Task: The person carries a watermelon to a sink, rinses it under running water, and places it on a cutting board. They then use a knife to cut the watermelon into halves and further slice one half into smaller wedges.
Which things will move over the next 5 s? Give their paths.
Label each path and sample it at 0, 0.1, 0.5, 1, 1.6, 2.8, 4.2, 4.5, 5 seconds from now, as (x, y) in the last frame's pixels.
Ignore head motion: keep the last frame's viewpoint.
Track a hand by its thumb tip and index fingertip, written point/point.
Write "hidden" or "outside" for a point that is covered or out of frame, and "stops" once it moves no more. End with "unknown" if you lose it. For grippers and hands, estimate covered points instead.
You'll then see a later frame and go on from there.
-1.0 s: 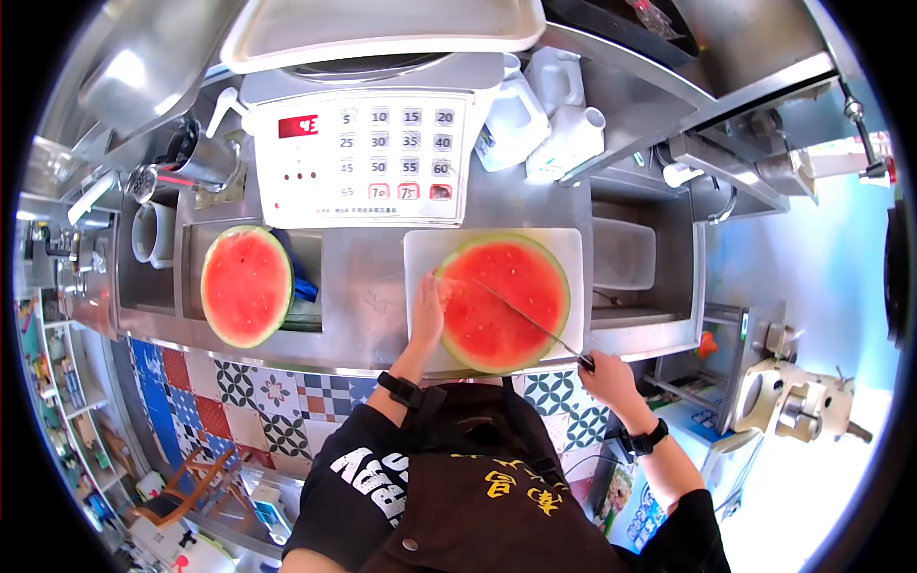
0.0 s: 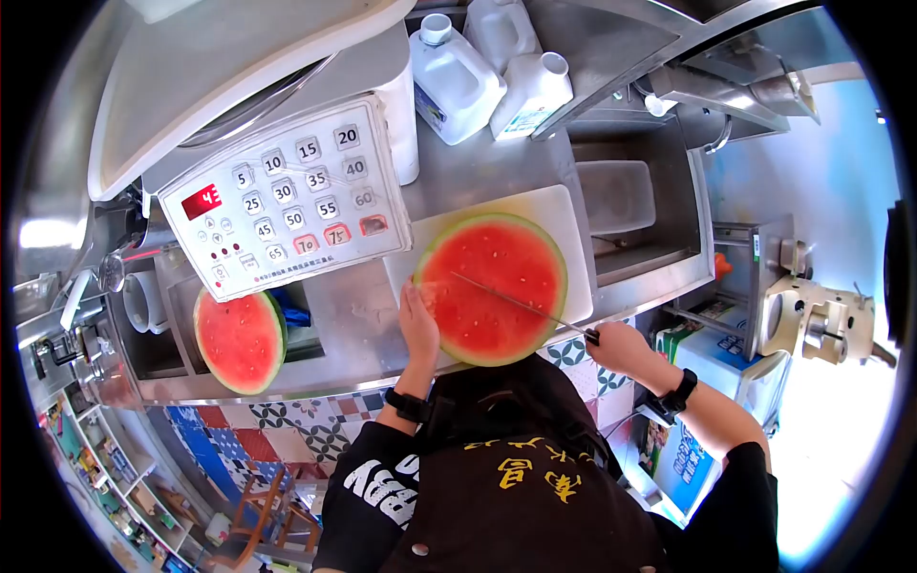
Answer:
long knife with black handle: (533, 309) (530, 309) (519, 306) (515, 308) (496, 292) (484, 277) (473, 269) (536, 346) (602, 347)
watermelon half: (490, 288) (490, 288) (492, 289) (489, 287) (475, 280) (461, 269) (446, 265) (473, 268) (487, 262)
left hand: (409, 287)/(417, 275) (410, 288)/(417, 275) (406, 284)/(416, 282) (401, 273)/(410, 272) (393, 267)/(405, 267) (380, 281)/(389, 280) (381, 299)/(408, 284) (403, 288)/(400, 271) (383, 220)/(393, 210)
right hand: (588, 344)/(601, 348) (589, 344)/(598, 346) (578, 343)/(584, 345) (552, 332)/(557, 336) (538, 322)/(540, 322) (509, 290)/(497, 280) (508, 312)/(511, 313) (552, 391)/(571, 400) (622, 408)/(631, 397)

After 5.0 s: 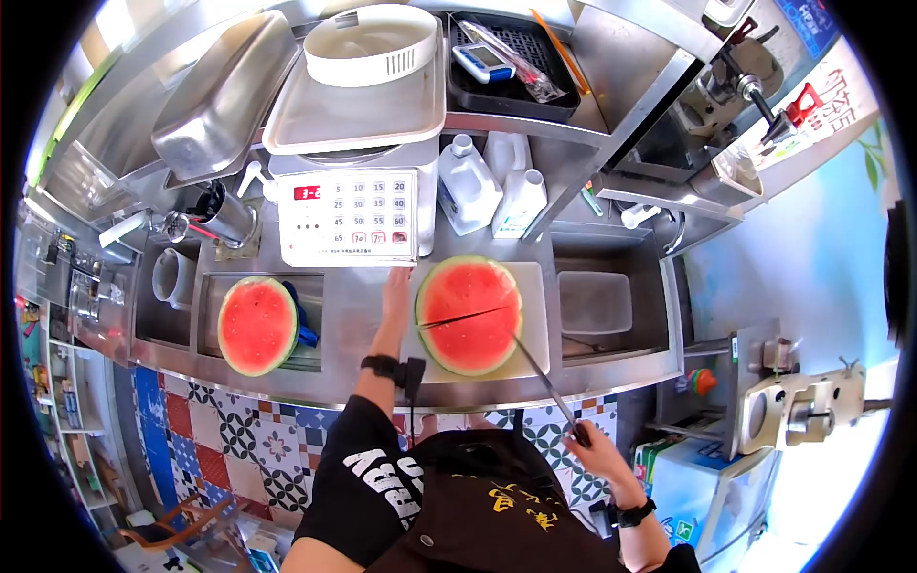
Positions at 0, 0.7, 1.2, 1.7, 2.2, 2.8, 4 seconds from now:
long knife with black handle: (549, 387) (522, 326) (508, 314) (497, 314) (478, 319) (490, 326) (475, 339)
watermelon quarter: hidden hidden hidden hidden hidden (449, 355) (339, 345)
left hand: (401, 265)/(409, 264) (413, 316)/(409, 304) (412, 316)/(407, 305) (409, 314)/(404, 302) (402, 310)/(398, 301) (387, 329)/(398, 325) (293, 310)/(310, 306)
right hand: (564, 441)/(574, 436) (559, 346)/(579, 342) (548, 322)/(564, 316) (555, 309)/(561, 309) (535, 317)/(538, 318) (520, 337)/(520, 336) (437, 380)/(435, 377)

